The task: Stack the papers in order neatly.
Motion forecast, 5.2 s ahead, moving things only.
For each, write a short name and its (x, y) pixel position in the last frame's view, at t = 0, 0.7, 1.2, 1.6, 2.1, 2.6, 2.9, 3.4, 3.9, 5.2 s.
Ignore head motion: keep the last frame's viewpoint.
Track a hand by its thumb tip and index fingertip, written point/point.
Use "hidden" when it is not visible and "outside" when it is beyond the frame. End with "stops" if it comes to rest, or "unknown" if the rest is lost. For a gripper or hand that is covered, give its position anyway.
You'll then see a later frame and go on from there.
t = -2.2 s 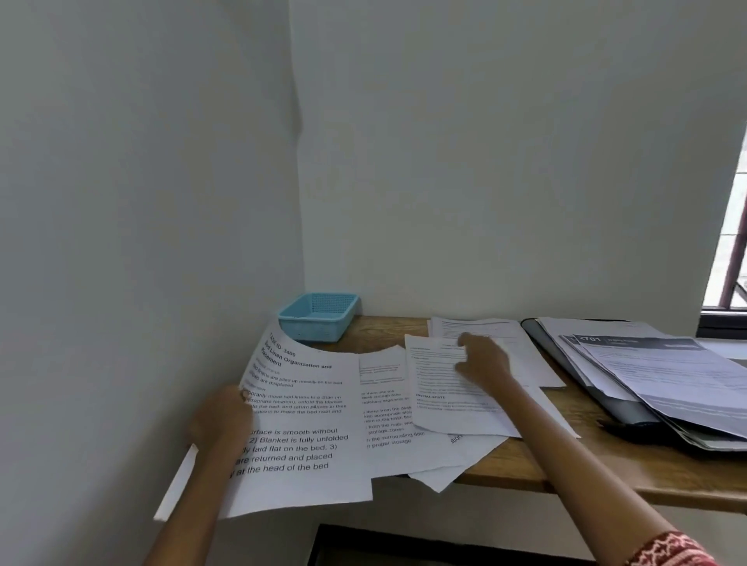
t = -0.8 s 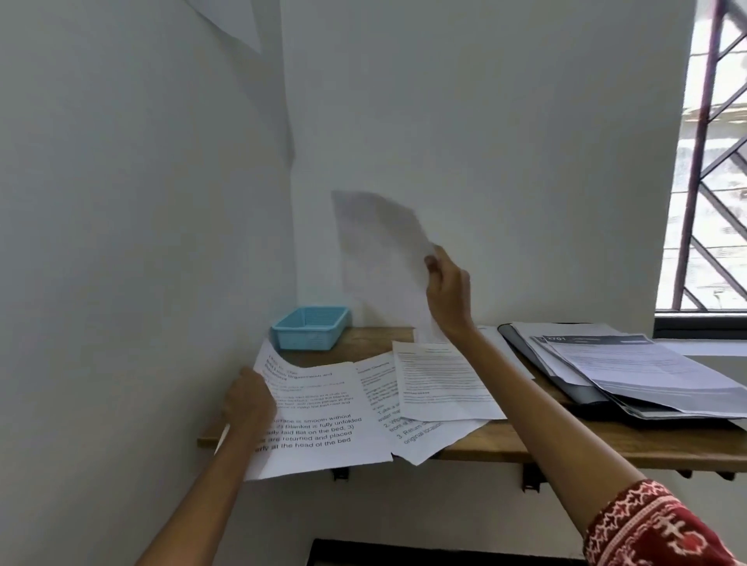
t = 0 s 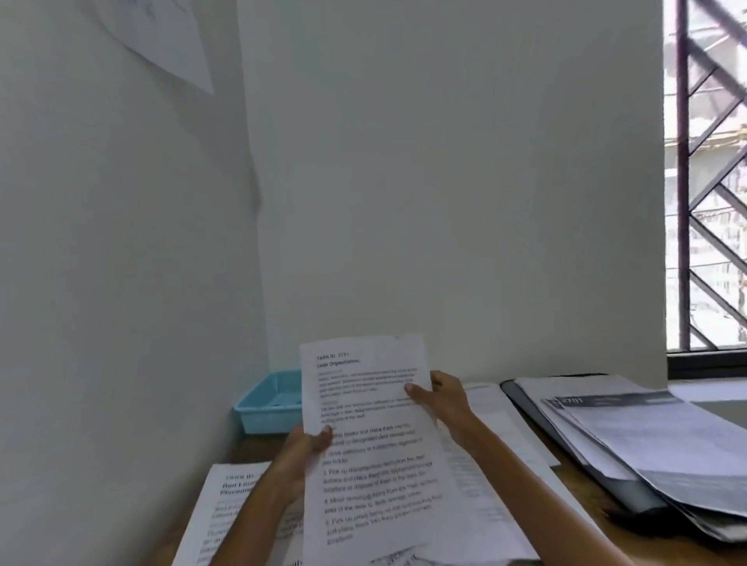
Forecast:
Bed Linen printed paper bundle: (233, 519) (233, 519) (233, 519) (233, 519) (273, 560) outside outside outside outside (211, 432)
Desk Organization printed sheet: (371, 449) (401, 446) (484, 402) (474, 402) (442, 434) (461, 537) (459, 540) (452, 539) (453, 535) (435, 520)
Wipe Dining Table printed sheet: hidden (331, 392) (378, 427) (399, 463) (422, 511) stops
left hand: (335, 434)/(337, 421) (335, 421)/(348, 418) (322, 417)/(336, 415) (350, 438)/(341, 417) (236, 467)/(218, 460) (225, 486)/(195, 495) (254, 496)/(221, 496) (242, 515)/(230, 504) (210, 527)/(193, 511) (170, 384)/(179, 376)
right hand: (405, 386)/(411, 383) (439, 385)/(442, 395) (483, 366)/(483, 370) (491, 369)/(488, 365) (453, 389)/(446, 385) (423, 464)/(421, 464) (426, 465)/(421, 463) (427, 468)/(422, 466) (430, 466)/(425, 465) (441, 442)/(435, 443)

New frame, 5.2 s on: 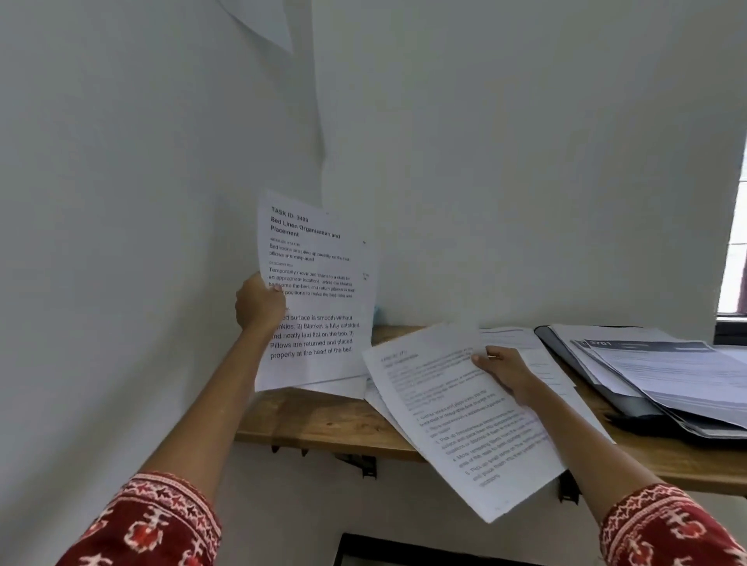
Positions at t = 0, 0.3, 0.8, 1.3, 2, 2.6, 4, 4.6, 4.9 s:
Bed Linen printed paper bundle: (315, 298) (360, 286) (395, 236) (379, 239) hidden hidden hidden (449, 352) (442, 345)
Desk Organization printed sheet: (461, 414) (495, 361) (436, 304) (435, 281) (433, 305) (435, 326) (460, 435) (459, 444) (449, 437)
left hand: (271, 286)/(276, 283) (318, 282)/(319, 278) (392, 274)/(396, 275) (397, 268)/(386, 256) (404, 260)/(405, 261) (400, 276)/(409, 287) (427, 368)/(435, 367) (420, 369)/(433, 375) (407, 361)/(416, 369)
right hand: (472, 358)/(467, 360) (496, 318)/(489, 319) (488, 272)/(482, 275) (469, 244)/(478, 241) (465, 248)/(470, 249) (477, 259)/(486, 260) (455, 356)/(451, 359) (464, 354)/(467, 346) (476, 337)/(478, 333)

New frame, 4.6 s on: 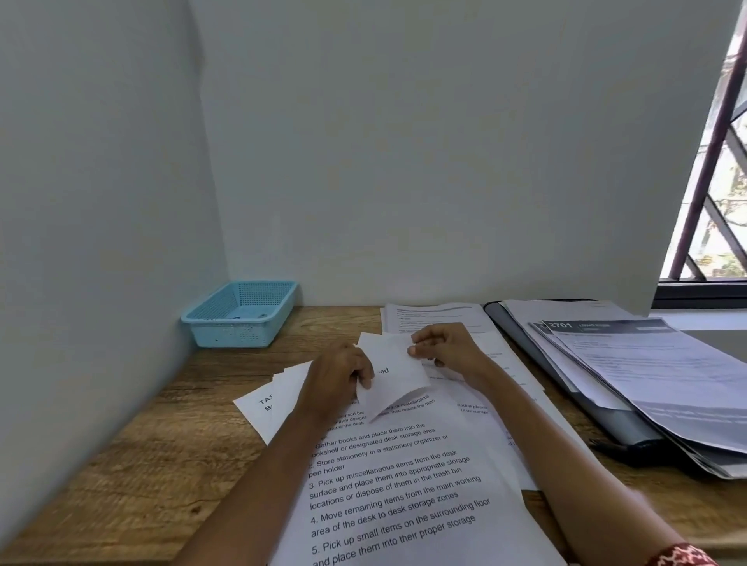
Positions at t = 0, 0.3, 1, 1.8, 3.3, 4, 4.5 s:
Bed Linen printed paper bundle: (391, 368) (379, 360) (382, 360) (384, 361) (385, 360) (388, 359) (381, 278)
Desk Organization printed sheet: (403, 484) (390, 482) (396, 463) (393, 481) (390, 486) (389, 486) (391, 468)
left hand: (350, 381)/(367, 389) (331, 373)/(344, 386) (344, 364)/(352, 337) (341, 377)/(352, 384) (334, 379)/(344, 386) (330, 379)/(342, 388) (345, 368)/(346, 356)
right hand: (409, 355)/(412, 344) (423, 330)/(427, 326) (394, 373)/(389, 364) (408, 368)/(411, 342) (406, 380)/(409, 346) (408, 357)/(409, 344) (412, 389)/(366, 359)

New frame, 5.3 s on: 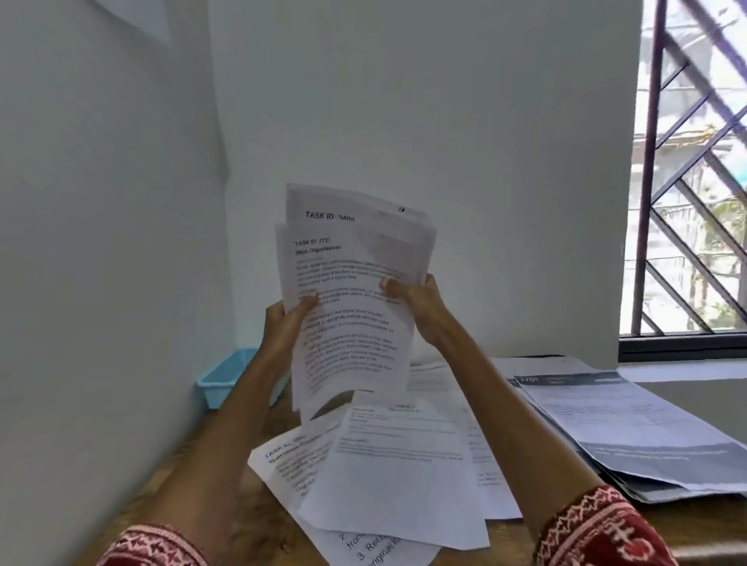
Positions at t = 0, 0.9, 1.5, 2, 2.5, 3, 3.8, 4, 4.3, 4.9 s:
Desk Organization printed sheet: (350, 315) (231, 409) (234, 435) (243, 435) (245, 421) (247, 418) (252, 390) (260, 388) (265, 381) (291, 420)
Wipe Dining Table printed sheet: (397, 467) (430, 477) (406, 488) (420, 449) stops
Bathroom Counter Cleaning printed sheet: (306, 473) (306, 473) (306, 473) (318, 471) (316, 445) (315, 441) (303, 416) (314, 396) (326, 378) hidden
left hand: (316, 294)/(316, 292) (178, 443)/(170, 452) (169, 439)/(167, 451) (179, 441)/(190, 431) (176, 434)/(187, 419) (175, 436)/(184, 419) (199, 391)/(213, 403) (205, 389)/(220, 395) (208, 383)/(227, 387) (248, 378)/(253, 378)
right hand: (374, 284)/(384, 278) (404, 466)/(414, 414) (350, 416)/(359, 399) (331, 426)/(341, 414) (346, 389)/(353, 377) (349, 384)/(355, 380) (337, 317)/(342, 315) (351, 300)/(354, 300) (344, 282)/(344, 289) (328, 359)/(332, 339)

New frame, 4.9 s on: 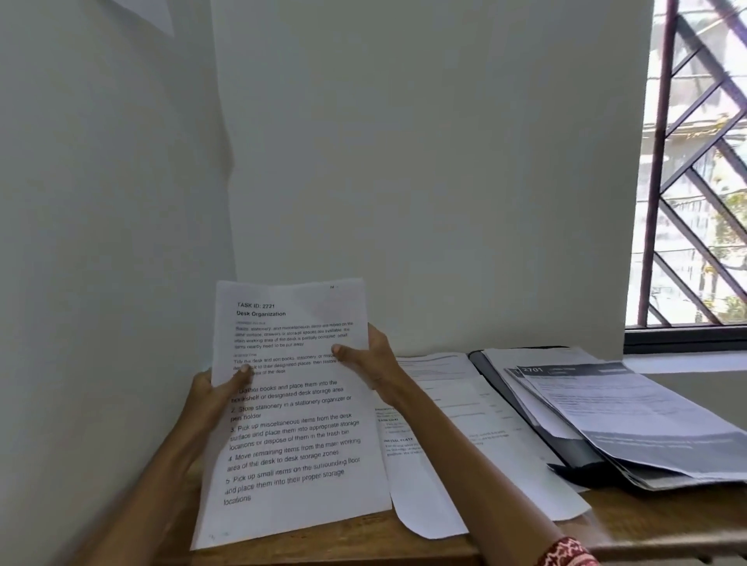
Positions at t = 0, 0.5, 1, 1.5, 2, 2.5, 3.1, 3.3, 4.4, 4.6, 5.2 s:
Desk Organization printed sheet: (294, 408) (278, 389) (302, 400) (303, 397) (344, 367) (299, 346) (298, 351) (307, 365) (296, 371) (294, 367) (301, 341)
Wipe Dining Table printed sheet: (449, 455) (452, 460) (447, 426) (438, 415) (365, 485) hidden hidden hidden hidden hidden hidden
densely printed task sheets: hidden hidden hidden hidden (449, 454) (449, 454) (449, 454) (450, 445) (419, 379) (416, 379) (425, 339)
left hand: (251, 366)/(257, 367) (249, 343)/(254, 341) (263, 355)/(269, 356) (260, 348)/(266, 349) (285, 320)/(286, 304) (226, 319)/(236, 321) (246, 335)/(252, 340) (255, 344)/(259, 351) (244, 344)/(250, 360) (241, 340)/(247, 354) (249, 316)/(255, 327)
right hand: (331, 348)/(335, 329) (440, 412)/(482, 376) (463, 371)/(465, 366) (451, 349)/(453, 353) (408, 296)/(400, 308) (367, 317)/(374, 298) (427, 378)/(430, 375) (469, 400)/(475, 390) (452, 341)/(452, 341) (453, 335)/(451, 336) (466, 308)/(465, 310)

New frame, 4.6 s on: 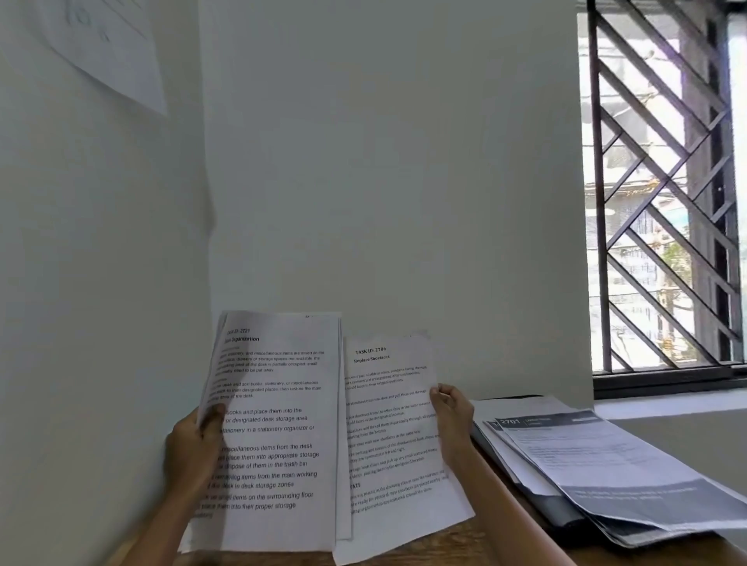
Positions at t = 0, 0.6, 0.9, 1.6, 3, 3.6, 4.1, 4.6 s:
Desk Organization printed sheet: (272, 432) (281, 404) (308, 414) (332, 428) (319, 416) (314, 462) (311, 451) (311, 436)
densely printed task sheets: (397, 441) (404, 401) (393, 407) hidden hidden hidden hidden hidden
left hand: (218, 405)/(224, 419) (228, 380)/(234, 391) (262, 397)/(269, 398) (280, 393)/(277, 382) (237, 443)/(216, 432) (239, 440)/(240, 433) (249, 462)/(246, 453) (242, 467)/(243, 458)
right hand: (431, 390)/(430, 391) (443, 363)/(441, 365) (396, 364)/(393, 366) (375, 371)/(392, 357) (382, 424)/(384, 407) (377, 441)/(378, 423) (371, 459)/(373, 438) (378, 447)/(383, 438)

